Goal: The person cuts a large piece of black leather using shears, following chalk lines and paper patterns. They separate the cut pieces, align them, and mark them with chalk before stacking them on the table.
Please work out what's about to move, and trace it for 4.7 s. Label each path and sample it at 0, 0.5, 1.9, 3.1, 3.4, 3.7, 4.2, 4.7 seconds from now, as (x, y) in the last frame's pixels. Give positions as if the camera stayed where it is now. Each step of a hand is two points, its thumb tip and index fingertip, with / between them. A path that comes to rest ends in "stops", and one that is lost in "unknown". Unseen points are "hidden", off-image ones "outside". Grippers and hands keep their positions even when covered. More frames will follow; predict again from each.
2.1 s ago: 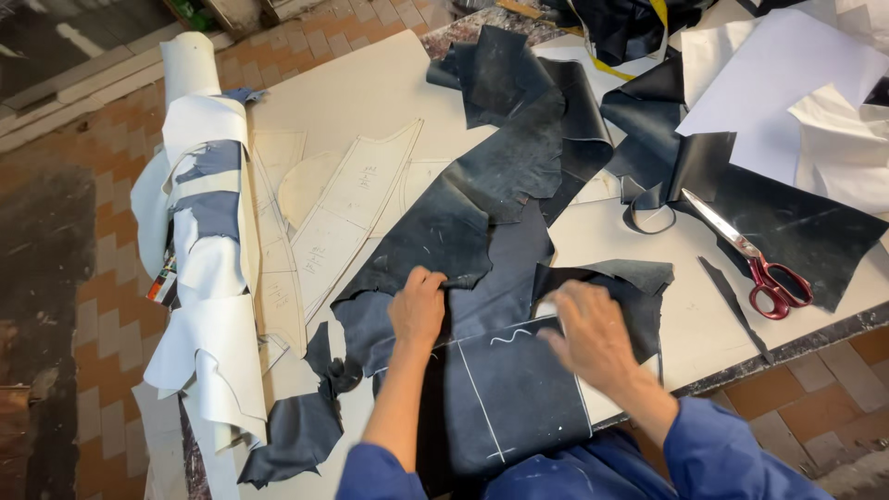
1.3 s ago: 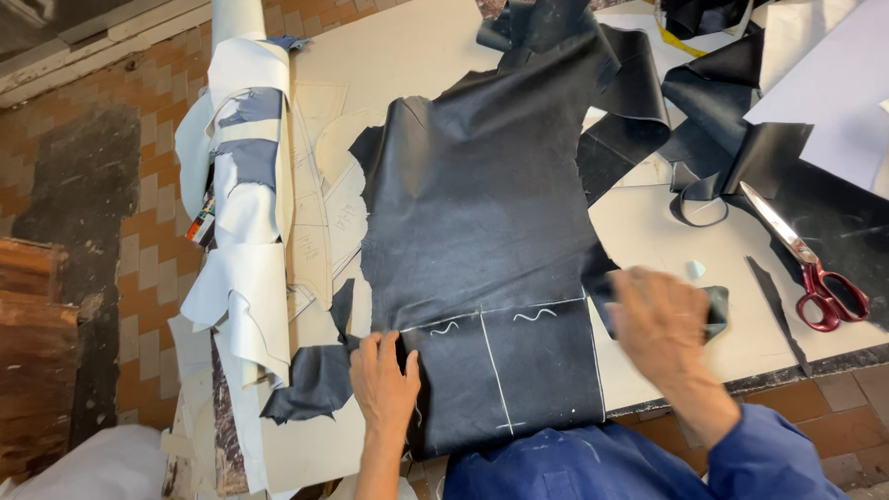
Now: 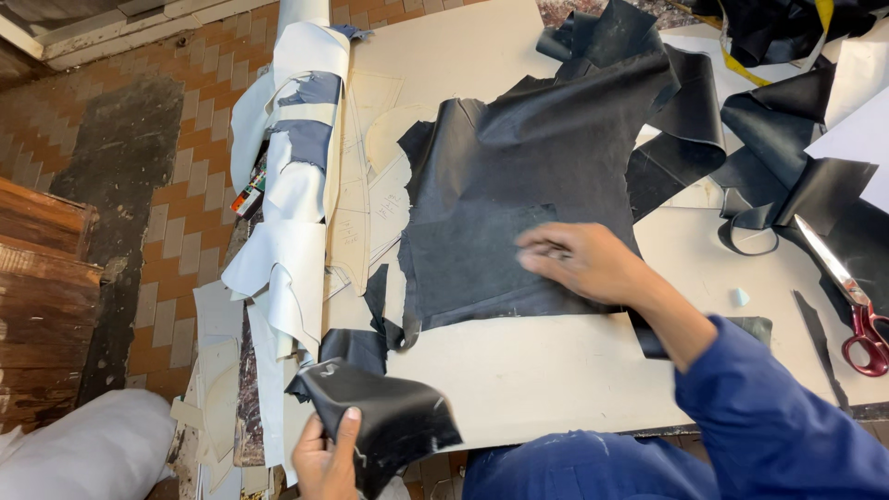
large black leather hide: (535, 181) (569, 188) (591, 217) (560, 203) stops
cut black leather panel: (483, 261) (522, 255) (526, 304) (488, 273) (493, 278) (502, 275) (505, 286) (505, 276)
cut black leather panel with red mark: (382, 417) (469, 155) (522, 216) (664, 190) (639, 321) (595, 278) (598, 272) (611, 269)
left hand: (352, 411)/(354, 401) (501, 233)/(480, 169) (457, 350)/(451, 341) (533, 311)/(511, 273) (534, 325)/(516, 287) (540, 328)/(524, 287) (471, 348)/(457, 321) (457, 368)/(451, 355)
right hand: (528, 266)/(525, 245) (656, 349)/(681, 304) (545, 375)/(536, 330) (662, 246)/(663, 243) (614, 328)/(610, 290) (575, 294)/(557, 268) (560, 340)/(546, 302) (536, 319)/(530, 309)

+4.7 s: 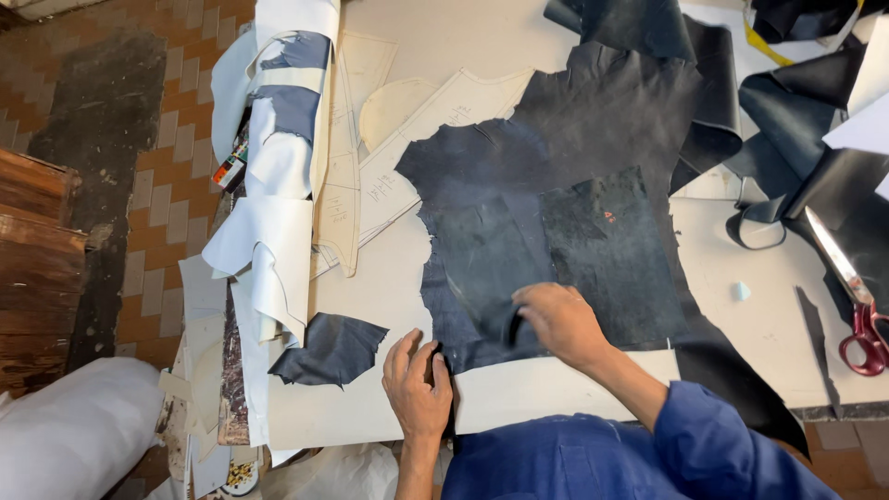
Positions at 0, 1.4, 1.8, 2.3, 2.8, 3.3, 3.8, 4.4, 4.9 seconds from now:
cut black leather panel: (493, 264) (542, 284) (578, 264) (582, 267) (577, 267) (577, 267) (620, 260) (631, 259) (631, 259)
cut black leather panel with red mark: (606, 261) (656, 259) (695, 280) (713, 309) (467, 266) (395, 316) (398, 323) (383, 303) (483, 286)
left hand: (439, 359)/(433, 345) (526, 305)/(508, 264) (576, 282)/(553, 236) (562, 346)/(565, 308) (433, 328)/(448, 310) (417, 263)/(415, 246) (479, 320)/(457, 278) (395, 339)/(388, 303) (511, 338)/(504, 295)
right hand: (523, 311)/(517, 299) (734, 277)/(709, 262) (833, 306)/(770, 282) (750, 266)/(716, 252) (492, 322)/(476, 294) (507, 330)/(498, 320) (591, 327)/(597, 310) (437, 367)/(423, 329) (534, 337)/(530, 319)

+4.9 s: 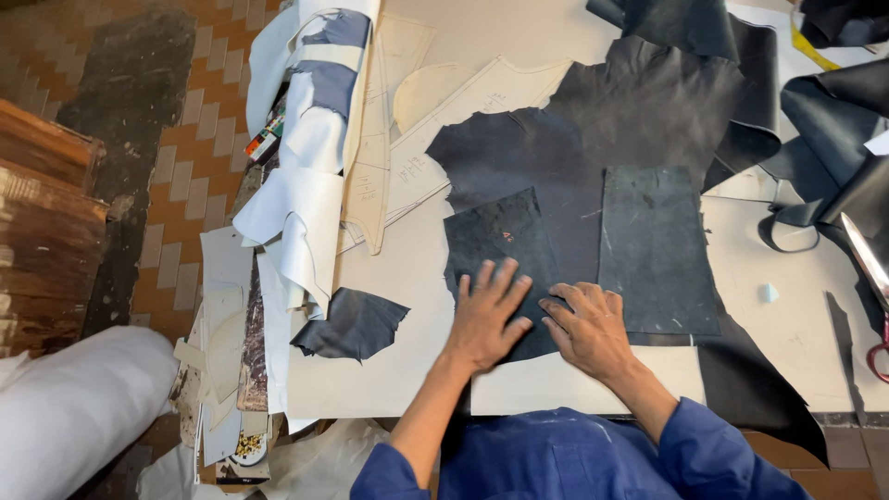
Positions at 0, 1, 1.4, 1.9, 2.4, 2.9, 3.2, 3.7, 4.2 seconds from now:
red-handled shears: (875, 285) (875, 285) (875, 285) (875, 285) (875, 285) (875, 285) (875, 285) outside outside
left hand: (529, 323)/(524, 280) (477, 315)/(466, 282) (486, 317)/(474, 284) (489, 318)/(478, 283) (483, 319)/(475, 284) (482, 315)/(475, 282) (480, 315)/(468, 277) (539, 269)/(527, 246) (538, 274)/(527, 240)
right hand: (552, 323)/(548, 305) (565, 332)/(566, 313) (572, 330)/(572, 310) (579, 329)/(576, 310) (579, 330)/(577, 311) (577, 330)/(575, 312) (600, 329)/(599, 309) (876, 357)/outside (876, 355)/outside

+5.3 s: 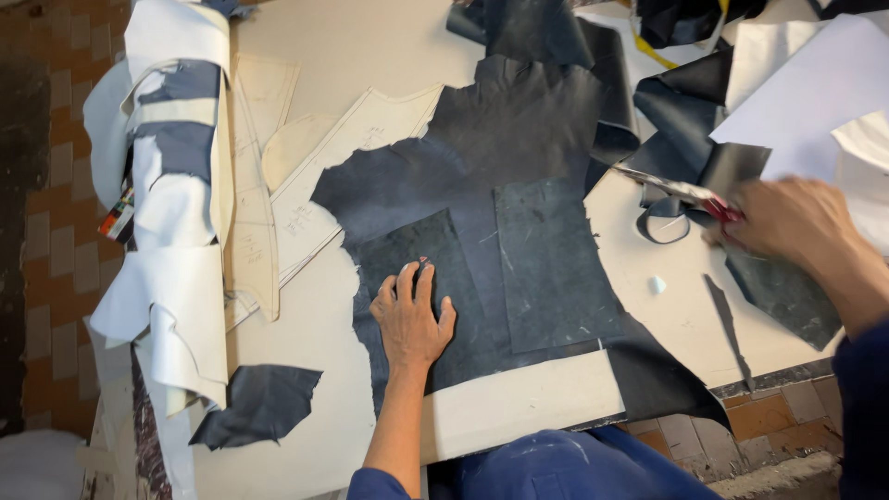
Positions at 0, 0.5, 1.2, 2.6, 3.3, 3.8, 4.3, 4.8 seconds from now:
red-handled shears: (702, 199) (576, 463) (525, 431) (486, 331) (474, 302) (467, 283) (512, 260) (495, 180)
right hand: (711, 241)/(748, 223) outside (520, 460)/(540, 482) (475, 349)/(497, 372) (466, 315)/(488, 338) (463, 297)/(467, 311) (490, 270)/(514, 297) (516, 200)/(542, 201)

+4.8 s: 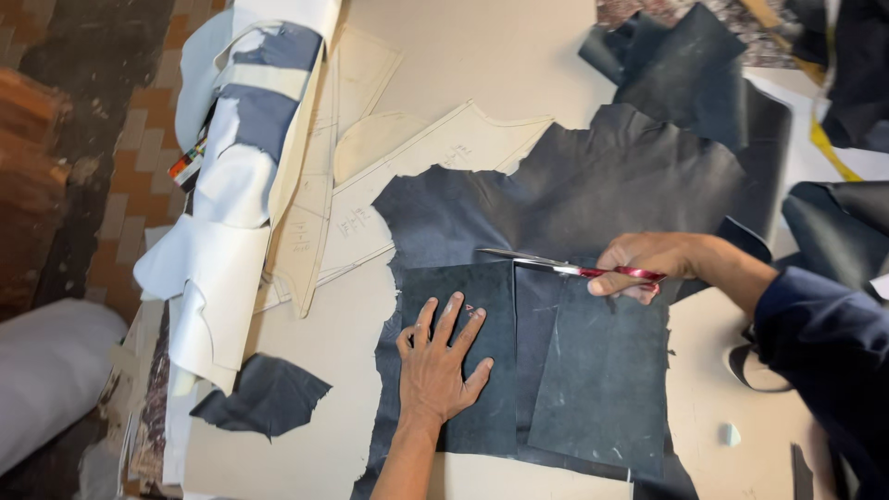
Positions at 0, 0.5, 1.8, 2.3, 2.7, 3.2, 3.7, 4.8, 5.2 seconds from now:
red-handled shears: (572, 269) (567, 253) (485, 266) (472, 283) outside outside outside outside (386, 479)
left hand: (487, 362)/(480, 313) (484, 357)/(478, 310) (486, 361)/(471, 310) (482, 365)/(468, 313) (470, 375)/(463, 320) (429, 395)/(471, 323) (431, 395)/(469, 328) (429, 392)/(467, 328) (437, 340)/(454, 322)
right hand: (589, 292)/(620, 299) (595, 284)/(631, 266) (499, 302)/(534, 280) (490, 335)/(525, 297) outside outside outside outside outside

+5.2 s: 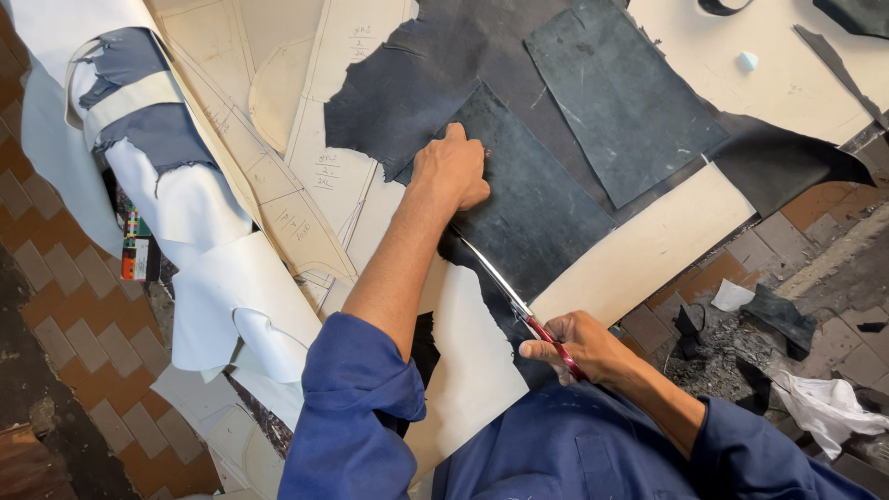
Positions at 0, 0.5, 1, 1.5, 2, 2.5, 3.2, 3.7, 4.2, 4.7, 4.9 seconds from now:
red-handled shears: (525, 314) (503, 290) (485, 270) (473, 259) (458, 246) (450, 232) (686, 348) (713, 225) (694, 165) (673, 176) (674, 177)
left hand: (468, 178)/(467, 159) (447, 163)/(475, 153) (429, 160)/(476, 151) (433, 163)/(477, 155) (432, 162)/(477, 153) (438, 162)/(479, 157) (487, 190)/(498, 158) (544, 206)/(515, 172) stops
right hand: (522, 345)/(550, 358) (499, 320)/(522, 339) (481, 303)/(505, 320) (468, 290)/(496, 308) (451, 265)/(482, 289) (438, 259)/(475, 279) (711, 391)/(720, 401) (765, 230)/(786, 241) (739, 157)/(762, 139) (728, 180)/(737, 147) (724, 181)/(735, 151)

